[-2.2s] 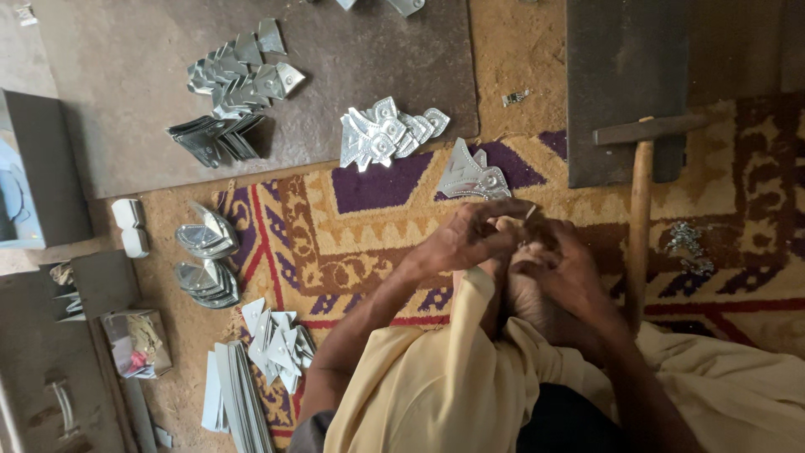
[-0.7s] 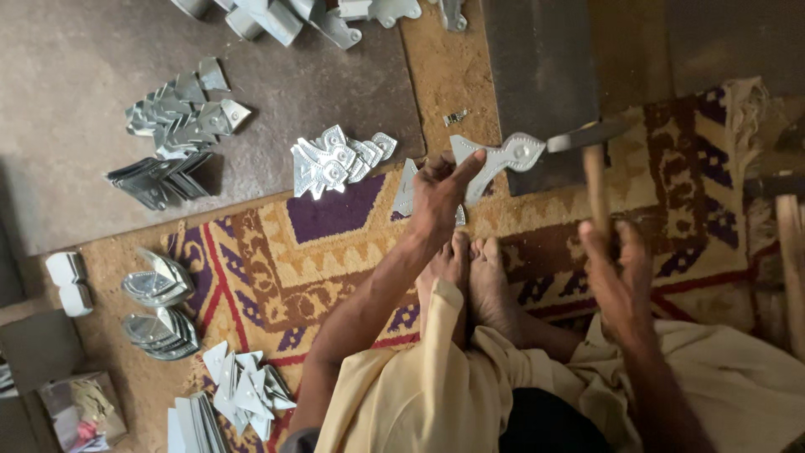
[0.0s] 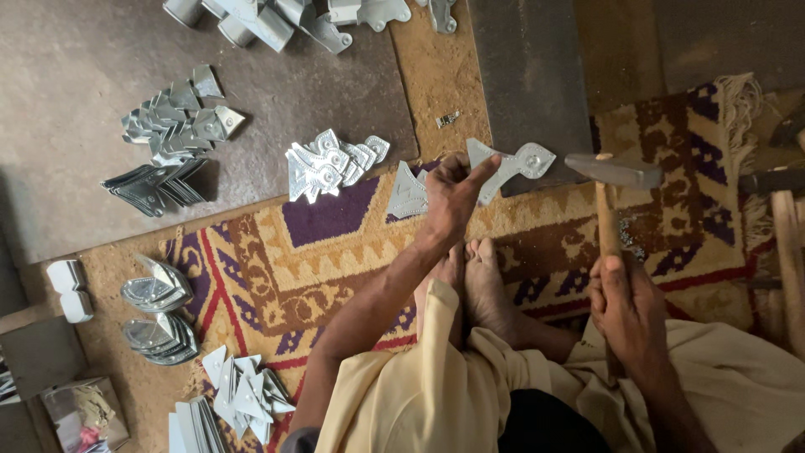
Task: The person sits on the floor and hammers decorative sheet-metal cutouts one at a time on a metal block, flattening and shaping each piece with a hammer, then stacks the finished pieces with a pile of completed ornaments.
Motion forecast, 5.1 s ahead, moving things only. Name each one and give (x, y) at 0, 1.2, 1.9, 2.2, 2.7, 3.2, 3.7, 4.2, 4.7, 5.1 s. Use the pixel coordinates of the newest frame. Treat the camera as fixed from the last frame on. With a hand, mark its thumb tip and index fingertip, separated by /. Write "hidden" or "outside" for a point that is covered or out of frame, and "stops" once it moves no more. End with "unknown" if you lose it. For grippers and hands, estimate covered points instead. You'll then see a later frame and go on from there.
wooden-handled hammer: (609, 233) (627, 218) (561, 188) (567, 201) (567, 201) (567, 201) (567, 201) (574, 196) (615, 227) (618, 242)
embossed silver metal cutout: (508, 166) (501, 159) (372, 155) (301, 165) hidden hidden hidden hidden hidden hidden
embossed silver metal cutout: hidden hidden (423, 193) (423, 193) (423, 193) (428, 191) (446, 176) (475, 169) (502, 166) (507, 169)
left hand: (493, 161)/(489, 168) (486, 154)/(478, 166) (350, 151)/(359, 154) (344, 170)/(304, 156) (430, 190)/(397, 166) (421, 180)/(409, 168) (430, 172)/(428, 181) (453, 166)/(447, 181) (477, 160)/(478, 170) (484, 163)/(480, 174)
right hand: (612, 261)/(597, 283) (611, 256)/(605, 266) (576, 210)/(558, 236) (616, 223)/(631, 230) (642, 242)/(645, 236) (656, 254)/(684, 241) (543, 180)/(581, 144) (562, 232)/(572, 236) (616, 251)/(598, 275) (615, 265)/(602, 281)

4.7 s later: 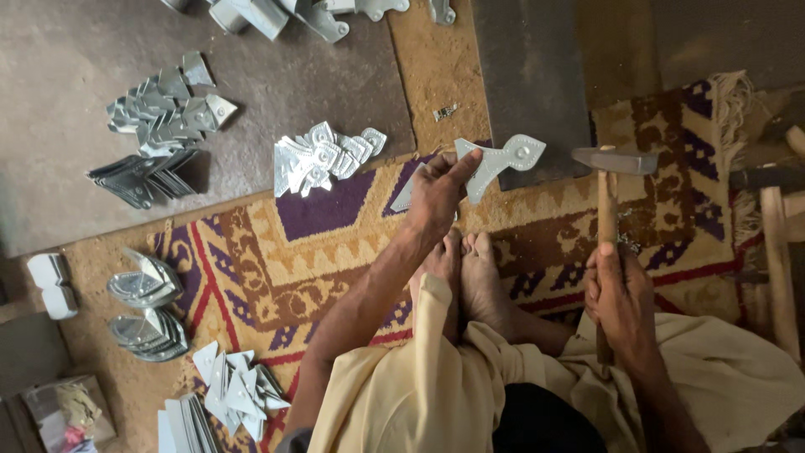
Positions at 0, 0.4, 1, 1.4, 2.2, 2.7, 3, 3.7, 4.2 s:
wooden-handled hammer: (608, 221) (611, 236) (581, 204) (572, 214) (562, 196) stops
left hand: (474, 154)/(475, 164) (481, 157)/(477, 168) (482, 146)/(475, 159) (478, 147)/(471, 162) (443, 213)/(395, 168) (452, 209)/(401, 163) (453, 211)/(403, 164) (451, 218)/(401, 166) (423, 196)/(418, 191)
right hand: (609, 245)/(591, 268) (608, 258)/(594, 274) (574, 246)/(568, 257) (572, 245)/(570, 261) (607, 237)/(618, 243) (623, 236)/(631, 237) (543, 181)/(554, 175) (523, 168)/(539, 158) (563, 219)/(603, 199)

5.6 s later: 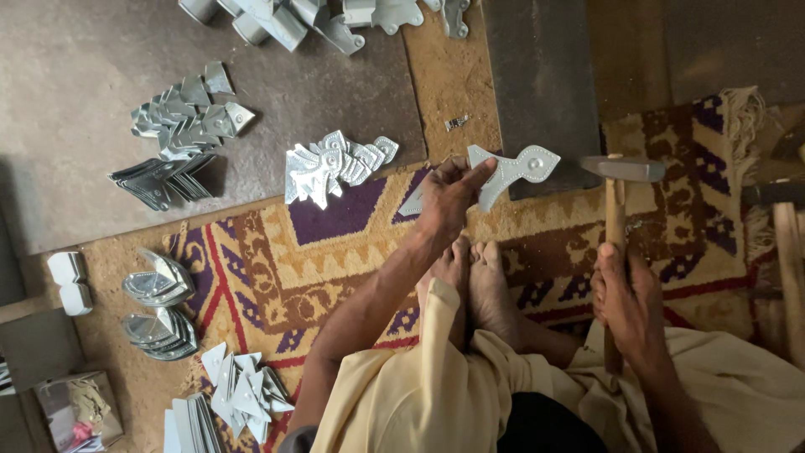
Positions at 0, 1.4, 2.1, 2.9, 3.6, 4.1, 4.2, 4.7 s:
wooden-handled hammer: (615, 226) (582, 226) (588, 221) (573, 207) stops
embossed silver metal cutout: (416, 200) (416, 200) (416, 200) (416, 200) (416, 200) (443, 200) (457, 191) (486, 175)
left hand: (486, 163)/(482, 171) (497, 165)/(483, 183) (489, 155)/(477, 169) (440, 210)/(401, 170) (460, 230)/(422, 179) (444, 205)/(439, 193) (442, 197)/(443, 189) (468, 172)/(468, 180)
right hand: (608, 244)/(600, 270) (579, 256)/(583, 265) (588, 252)/(588, 277) (634, 251)/(645, 258) (644, 265)/(655, 265) (608, 222)/(649, 193) (566, 193)/(604, 159) (564, 238)/(579, 235)

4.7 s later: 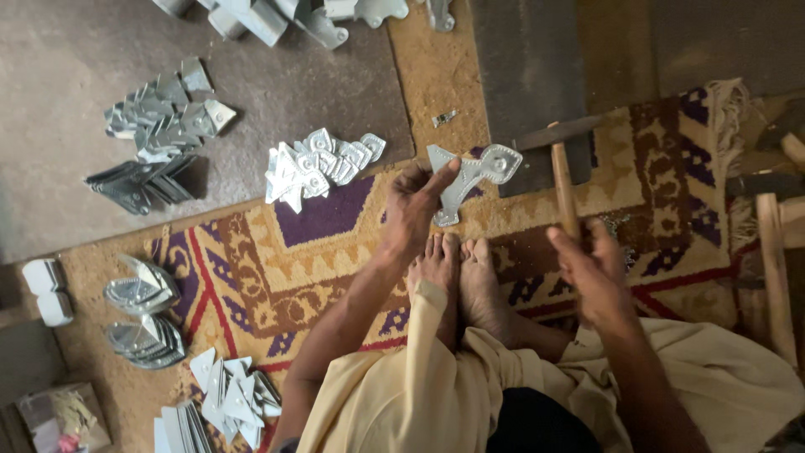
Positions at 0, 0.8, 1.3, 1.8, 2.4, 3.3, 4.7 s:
wooden-handled hammer: (566, 198) (607, 231) (605, 247) (581, 213) (567, 207) (565, 198) (626, 213)
embossed silver metal cutout: (472, 171) (498, 168) (502, 170) (500, 166) (458, 168) hidden hidden
embossed silver metal cutout: hidden (410, 202) (410, 202) (410, 202) (410, 202) (410, 202) (498, 170)
left hand: (455, 167)/(455, 175) (478, 160)/(477, 167) (485, 162)/(479, 177) (485, 155)/(476, 171) (441, 155)/(434, 176) (455, 224)/(405, 178) (480, 164)/(483, 169)
right hand: (552, 231)/(566, 228) (606, 261)/(593, 284) (601, 267)/(588, 277) (567, 253)/(570, 269) (566, 241)/(557, 266) (639, 256)/(643, 253) (611, 241)/(601, 262)

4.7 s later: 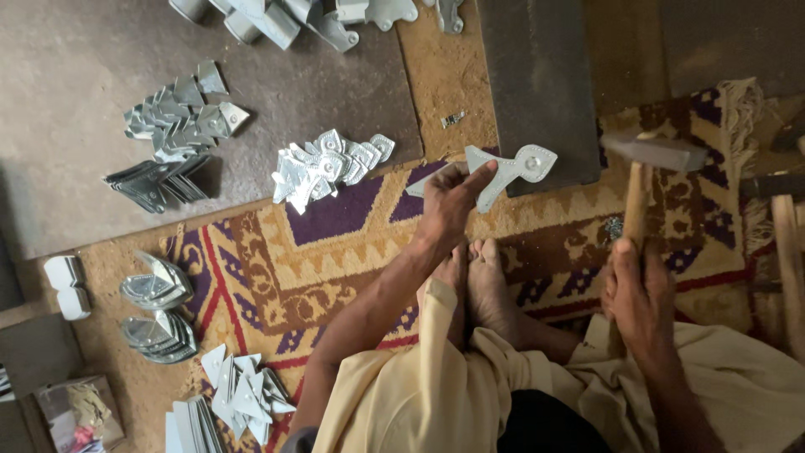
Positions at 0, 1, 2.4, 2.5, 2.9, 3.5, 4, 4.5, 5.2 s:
wooden-handled hammer: (635, 214) (589, 236) (586, 223) (577, 213) (571, 205) stops
embossed silver metal cutout: (507, 170) (511, 174) (499, 170) (467, 167) (304, 162) (296, 153) stops
embossed silver metal cutout: (420, 187) (420, 187) (420, 187) (420, 187) (420, 187) (475, 200) (471, 184) (458, 183) (474, 174)
left hand: (489, 164)/(492, 170) (496, 168)/(493, 175) (481, 161)/(470, 176) (445, 160)/(447, 167) (326, 168)/(286, 154) (444, 197)/(432, 182) (427, 189)/(424, 181) (439, 175)/(443, 182) (456, 168)/(456, 171)
right hand: (620, 242)/(610, 263) (594, 264)/(591, 269) (583, 250)/(584, 280) (577, 242)/(572, 278) (603, 223)/(620, 233) (659, 246)/(665, 246) (645, 223)/(650, 217) (640, 236)/(686, 212) (567, 232)/(601, 218)

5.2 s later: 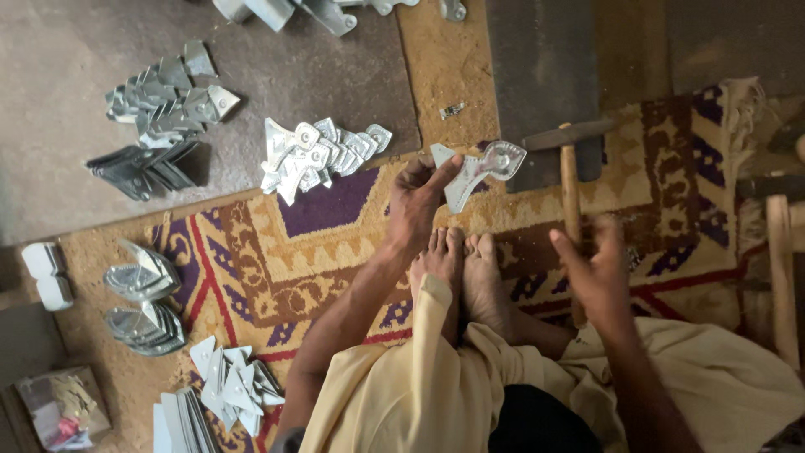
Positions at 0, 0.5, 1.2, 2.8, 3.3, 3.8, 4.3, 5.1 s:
wooden-handled hammer: (571, 201) (610, 229) (578, 232) hidden hidden hidden hidden hidden
embossed silver metal cutout: (477, 169) (503, 163) (507, 168) (270, 140) (291, 146) hidden hidden hidden
pile of shiny embossed metal ornaments: (318, 155) (318, 155) (318, 155) (318, 155) (326, 155) (334, 167) (339, 178) (359, 217)
left hand: (454, 161)/(454, 164) (481, 153)/(480, 158) (488, 159)/(484, 164) (289, 141)/(241, 133) (311, 158)/(259, 138) (345, 189)/(303, 162) (357, 204)/(286, 162) (363, 232)/(316, 196)
right hand: (564, 228)/(599, 215) (614, 254)/(596, 278) (587, 254)/(584, 268) unknown

